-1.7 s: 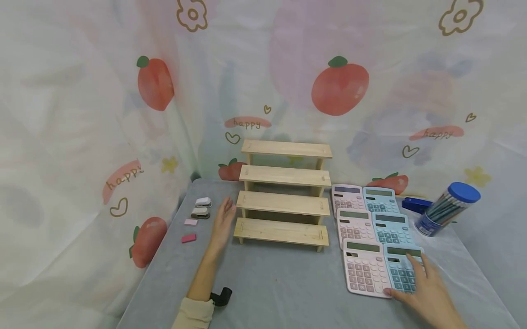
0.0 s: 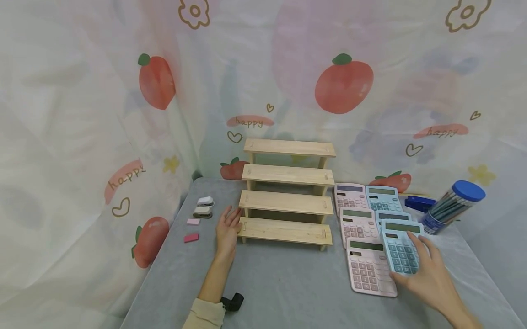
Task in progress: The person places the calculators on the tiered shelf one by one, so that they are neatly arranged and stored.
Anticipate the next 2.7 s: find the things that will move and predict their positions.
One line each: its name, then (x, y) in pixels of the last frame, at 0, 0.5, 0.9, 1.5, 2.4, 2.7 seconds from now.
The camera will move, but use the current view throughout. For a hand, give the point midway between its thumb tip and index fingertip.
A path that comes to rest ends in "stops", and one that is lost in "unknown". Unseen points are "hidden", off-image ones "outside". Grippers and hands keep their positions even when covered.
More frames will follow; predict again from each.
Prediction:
blue calculator: (404, 249) (378, 208) (352, 181) (311, 153) (269, 139) (267, 140)
right hand: (405, 254) (376, 216) (352, 187) (311, 157) (264, 142) (260, 142)

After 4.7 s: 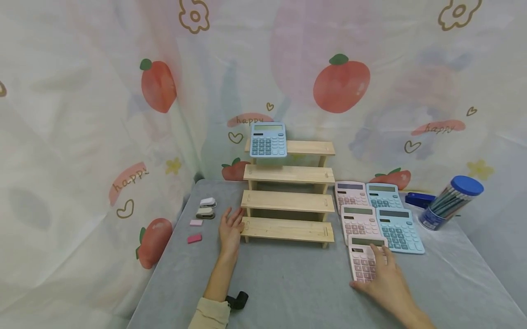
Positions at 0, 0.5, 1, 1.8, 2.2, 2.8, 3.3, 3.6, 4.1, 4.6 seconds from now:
pink calculator: (370, 261) (370, 262) (373, 254) (370, 199) (355, 172) (329, 145) (313, 139) stops
right hand: (364, 268) (364, 267) (369, 259) (368, 203) (354, 176) (327, 148) (308, 142) (303, 141) (316, 142) (342, 160)

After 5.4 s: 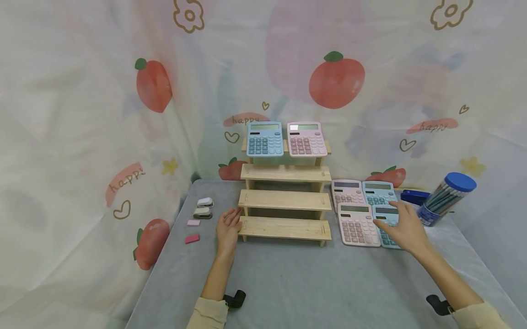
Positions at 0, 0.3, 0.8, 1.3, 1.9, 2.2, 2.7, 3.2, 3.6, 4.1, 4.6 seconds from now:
blue calculator: (393, 225) (393, 225) (393, 228) (392, 228) (394, 226) (393, 223) (379, 202) (345, 189) (321, 185) (299, 180) (278, 175)
right hand: (387, 213) (397, 231) (397, 235) (393, 233) (396, 231) (396, 227) (382, 209) (350, 196) (326, 192) (303, 186) (279, 181)

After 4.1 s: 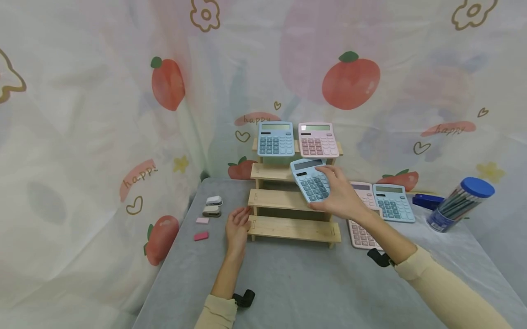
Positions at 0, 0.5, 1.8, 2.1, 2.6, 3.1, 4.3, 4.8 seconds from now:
blue calculator: (313, 181) (291, 175) (277, 171) stops
pink calculator: (366, 232) (366, 232) (366, 232) (366, 232) (366, 232) (366, 232) (370, 226) (372, 221)
right hand: (315, 187) (291, 181) (285, 179) (300, 188) (332, 204) (361, 219) (365, 234) (368, 229)

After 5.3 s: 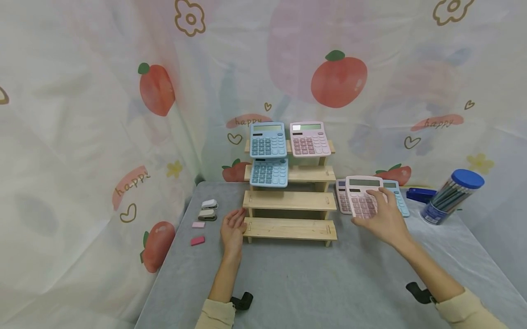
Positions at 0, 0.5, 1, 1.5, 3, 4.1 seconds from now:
pink calculator: (366, 198) (349, 187) (326, 182) (310, 176) (309, 171) (309, 171)
right hand: (364, 207) (347, 196) (324, 190) (308, 183) (329, 184) (388, 206)

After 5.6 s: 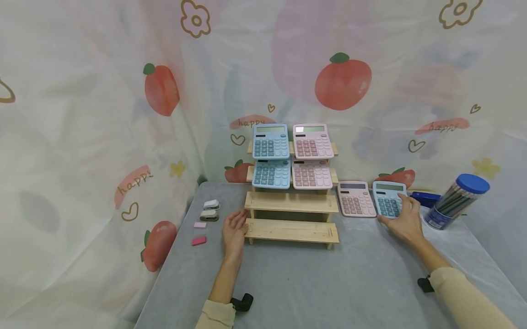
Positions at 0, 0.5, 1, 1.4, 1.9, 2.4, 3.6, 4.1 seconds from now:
blue calculator: (391, 200) (392, 197) (384, 194) (371, 199) (356, 207) (344, 213) (296, 207) (281, 203)
right hand: (394, 206) (396, 203) (390, 202) (377, 208) (363, 216) (350, 224) (299, 214) (283, 208)

